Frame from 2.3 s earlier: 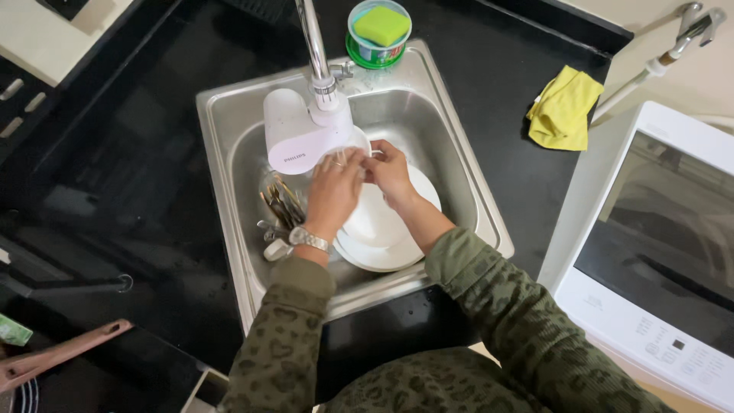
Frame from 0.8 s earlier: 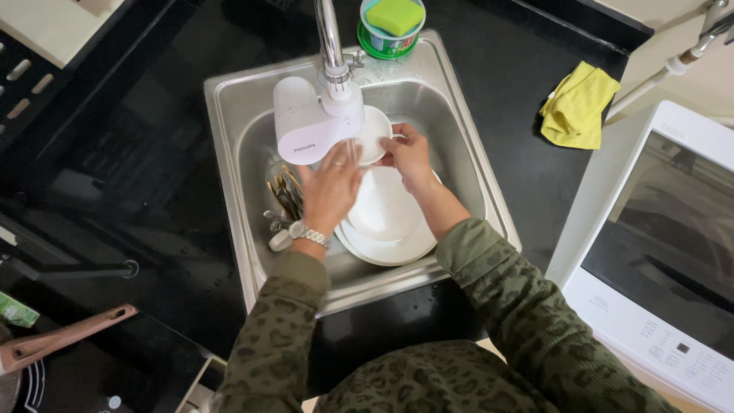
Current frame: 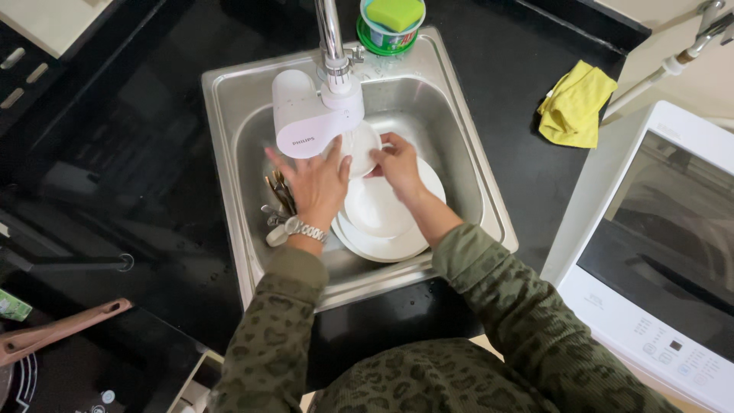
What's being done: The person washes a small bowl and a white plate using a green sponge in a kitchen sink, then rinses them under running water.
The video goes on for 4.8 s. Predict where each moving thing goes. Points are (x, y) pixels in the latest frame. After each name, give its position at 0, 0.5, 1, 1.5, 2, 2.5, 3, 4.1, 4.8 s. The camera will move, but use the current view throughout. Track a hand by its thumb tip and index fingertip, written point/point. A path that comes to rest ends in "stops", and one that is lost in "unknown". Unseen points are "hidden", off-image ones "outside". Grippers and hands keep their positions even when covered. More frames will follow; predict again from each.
left hand: (346, 157)/(342, 140) (351, 159)/(344, 137) (369, 160)/(361, 132) (363, 164)/(363, 147) (337, 156)/(339, 153) (336, 148)/(333, 145) (327, 143)/(329, 146) (379, 113)/(373, 122) (341, 148)/(338, 146)
right hand: (372, 149)/(371, 142) (378, 151)/(376, 142) (368, 151)/(366, 144) (366, 136)/(365, 140) (398, 129)/(385, 114) (342, 149)/(334, 130) (347, 167)/(345, 134) (382, 145)/(376, 140) (352, 130)/(344, 126)

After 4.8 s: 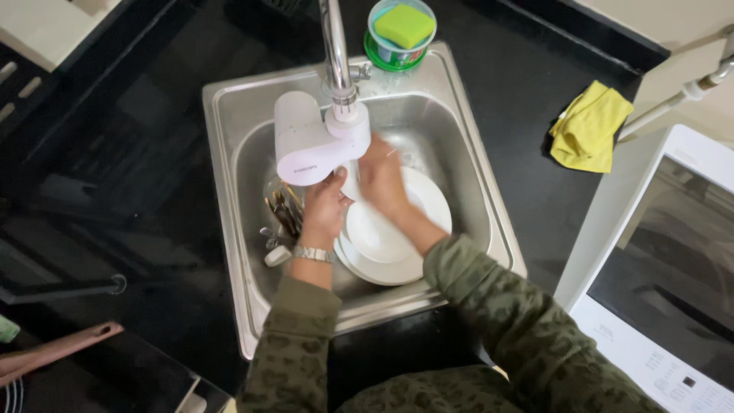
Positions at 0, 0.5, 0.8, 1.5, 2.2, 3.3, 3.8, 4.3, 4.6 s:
small white bowl: (358, 174) (349, 173) (348, 170) (373, 161) (363, 165) (350, 170) stops
left hand: (344, 168)/(341, 164) (335, 168)/(329, 161) (321, 169)/(317, 163) (352, 168)/(346, 158) (348, 161)/(344, 151) (328, 163)/(318, 155) (343, 175)/(325, 161) (340, 156)/(328, 152) (357, 162)/(359, 164)
right hand: (356, 152)/(348, 146) (351, 187)/(348, 155) (351, 199)/(345, 167) (382, 163)/(384, 153) (361, 199)/(344, 166) (381, 204)/(359, 168) (399, 179)/(403, 153) (376, 177)/(371, 165) (373, 172)/(368, 166)

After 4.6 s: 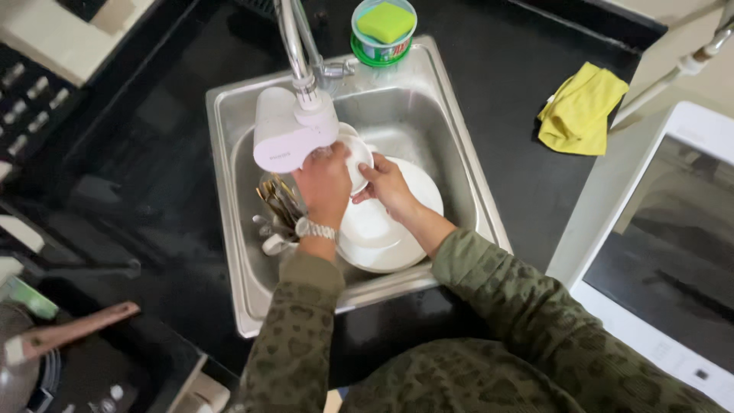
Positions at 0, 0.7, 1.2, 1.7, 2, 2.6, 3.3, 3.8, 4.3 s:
small white bowl: (345, 164) (343, 159) (340, 162) (354, 151) (360, 143) (351, 157) (334, 161) stops
left hand: (341, 153)/(344, 156) (356, 190)/(360, 176) (358, 182)/(361, 164) (345, 173)/(343, 155) (364, 182)/(365, 165) (352, 172)/(352, 149) (331, 174)/(323, 169) (325, 165)/(322, 162) (321, 160)/(319, 158)
right hand: (361, 164)/(358, 158) (365, 160)/(359, 157) (362, 160)/(356, 154) (374, 148)/(369, 144) (383, 141)/(378, 137) (372, 156)/(367, 151) (372, 142)/(356, 151) (392, 145)/(367, 131) (344, 191)/(332, 162)

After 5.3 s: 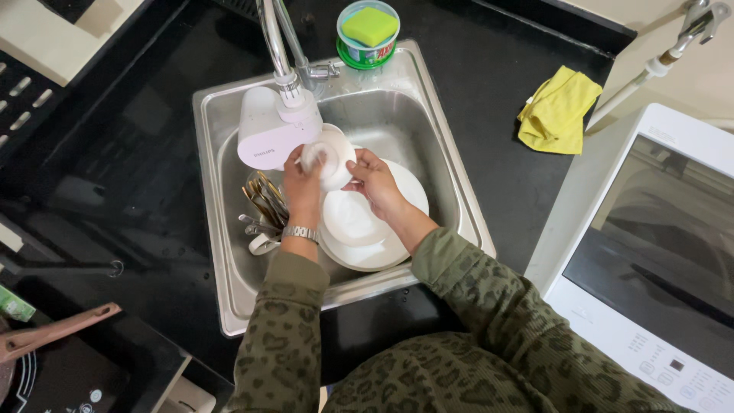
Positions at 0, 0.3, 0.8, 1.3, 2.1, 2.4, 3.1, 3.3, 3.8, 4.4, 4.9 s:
left hand: (320, 149)/(300, 148) (323, 158)/(301, 148) (318, 159)/(299, 148) (321, 165)/(299, 151) (317, 141)/(317, 138) (313, 140)/(321, 137) (291, 147)/(284, 144) (298, 146)/(297, 142) (300, 154)/(307, 146) (323, 148)/(303, 142) (318, 146)/(307, 143)
right hand: (349, 162)/(344, 156) (350, 161)/(344, 156) (350, 165)/(346, 161) (352, 165)/(347, 160) (361, 154)/(360, 153) (340, 160)/(339, 145) (341, 203)/(320, 174) (335, 195)/(310, 160) (335, 205)/(312, 175) (364, 163)/(368, 150) (345, 173)/(341, 165)

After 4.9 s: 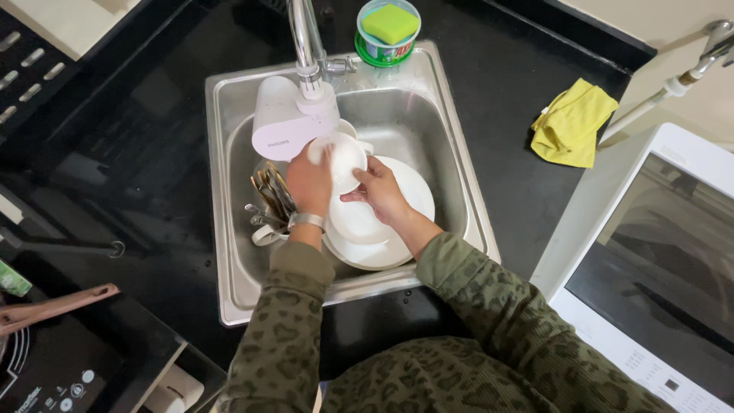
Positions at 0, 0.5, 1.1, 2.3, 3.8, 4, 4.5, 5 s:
left hand: (331, 141)/(320, 138) (362, 184)/(360, 152) (333, 159)/(323, 150) (321, 153)/(324, 152) (324, 171)/(311, 146) (328, 176)/(316, 142) (323, 181)/(310, 149) (329, 181)/(318, 148)
right hand: (355, 170)/(352, 162) (360, 163)/(356, 155) (364, 141)/(351, 151) (373, 146)/(361, 149) (356, 194)/(340, 154) (354, 206)/(329, 171) (350, 207)/(326, 179) (346, 199)/(323, 170)

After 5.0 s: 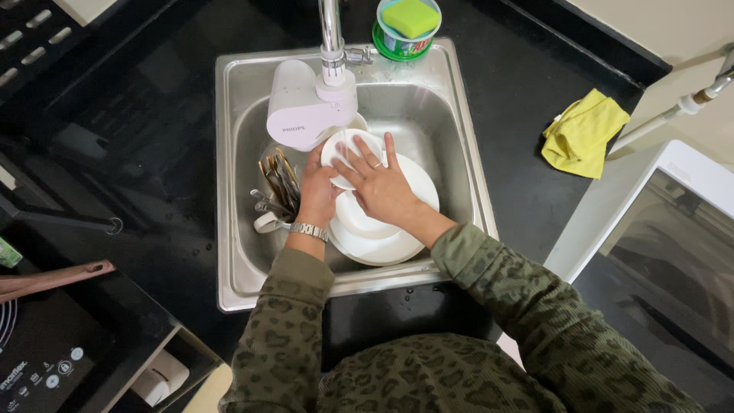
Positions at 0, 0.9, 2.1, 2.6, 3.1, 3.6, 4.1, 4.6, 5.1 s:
left hand: (338, 173)/(329, 137) (329, 168)/(320, 141) (328, 157)/(323, 133) (322, 159)/(323, 146) (327, 154)/(329, 150) (323, 145)/(327, 147) (320, 152)/(323, 154) (328, 152)/(329, 153) (320, 153)/(319, 151)
right hand: (355, 192)/(334, 161) (367, 181)/(351, 152) (362, 178)/(342, 149) (359, 143)/(356, 133) (373, 132)/(367, 131) (374, 132)/(367, 128) (357, 167)/(347, 146) (336, 184)/(325, 156) (337, 183)/(325, 152)

